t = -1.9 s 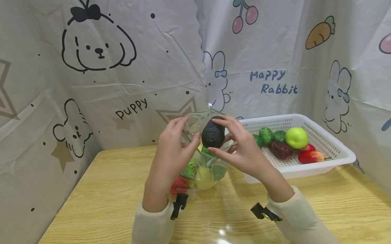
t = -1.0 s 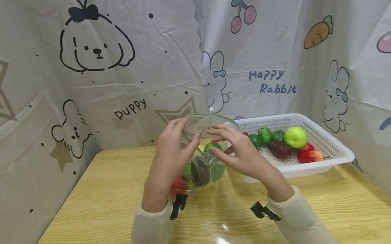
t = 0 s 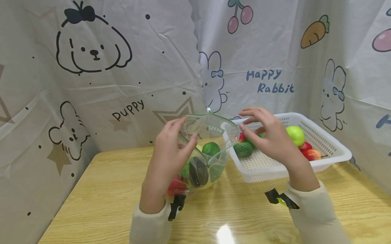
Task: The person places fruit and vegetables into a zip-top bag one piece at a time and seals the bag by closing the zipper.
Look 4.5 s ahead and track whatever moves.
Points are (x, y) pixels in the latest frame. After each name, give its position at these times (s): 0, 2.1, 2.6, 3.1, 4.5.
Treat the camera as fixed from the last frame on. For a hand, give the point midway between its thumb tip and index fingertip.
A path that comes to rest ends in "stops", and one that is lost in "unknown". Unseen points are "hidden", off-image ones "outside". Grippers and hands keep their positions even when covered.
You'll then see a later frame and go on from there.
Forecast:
red-orange pear: (312, 155) hidden hidden (283, 158) (225, 129)

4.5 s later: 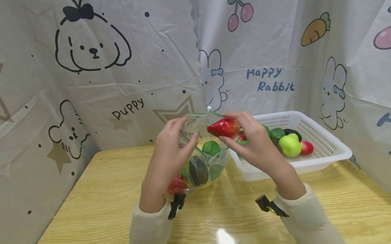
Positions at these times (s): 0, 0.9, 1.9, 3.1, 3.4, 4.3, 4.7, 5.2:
red-orange pear: (225, 128) (216, 162) stops
dark purple-red fruit: (273, 149) (273, 149) hidden (267, 145) (266, 149) (265, 156) (263, 155) (260, 137)
right hand: (217, 127) (211, 134) (222, 129) (253, 144) (253, 149) (254, 156) (252, 154) (248, 139)

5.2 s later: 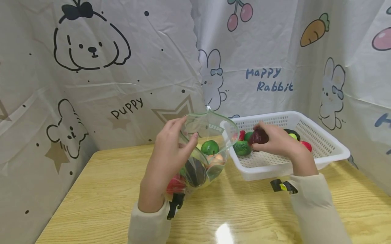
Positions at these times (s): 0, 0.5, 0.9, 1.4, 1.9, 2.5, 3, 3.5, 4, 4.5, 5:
dark purple-red fruit: (259, 137) (250, 116) (222, 130) (215, 134) (199, 143) stops
light green pear: (293, 137) (293, 137) (293, 137) (293, 137) (293, 137) (293, 137) (293, 137) (293, 137) (284, 146) (285, 148) (281, 153)
right hand: (247, 138) (241, 117) (215, 130) (208, 135) (209, 136) (216, 131) (255, 113) (279, 132) (275, 142) (276, 145) (269, 151)

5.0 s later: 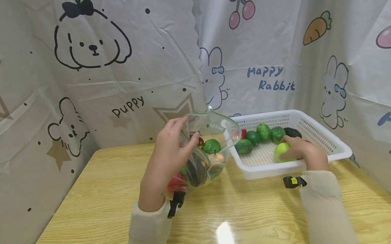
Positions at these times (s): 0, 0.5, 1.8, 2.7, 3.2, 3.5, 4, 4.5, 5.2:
light green pear: (283, 152) (281, 153) (265, 117) (217, 128) (210, 134) (204, 146) stops
right hand: (270, 150) (269, 151) (256, 117) (212, 130) (208, 132) (208, 134) (210, 132) (233, 117) (235, 144)

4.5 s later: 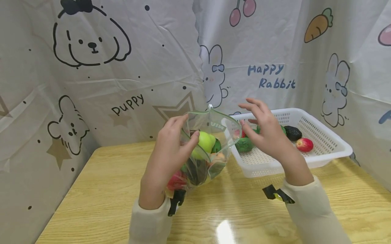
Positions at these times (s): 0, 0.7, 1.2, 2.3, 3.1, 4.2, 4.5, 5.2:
bumpy green avocado: (244, 144) (242, 144) (245, 154) (247, 155) (252, 118) (225, 123) (223, 126) (224, 130)
right hand: (234, 116) (236, 142) (234, 148) (237, 155) (241, 117) (216, 123) (213, 126) (217, 127)

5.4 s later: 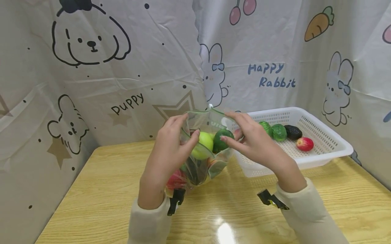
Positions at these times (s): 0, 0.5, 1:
clear zip-top bag: (204, 149) (187, 139) (183, 133)
black avocado: (197, 171) (180, 163) (184, 161)
red-orange pear: (214, 163) (193, 155) (193, 151)
light green pear: (203, 145) (181, 137) (172, 134)
bumpy green avocado: (223, 140) (203, 131) (194, 125)
left hand: (190, 123) (158, 112) (148, 105)
right hand: (218, 127) (204, 103) (195, 89)

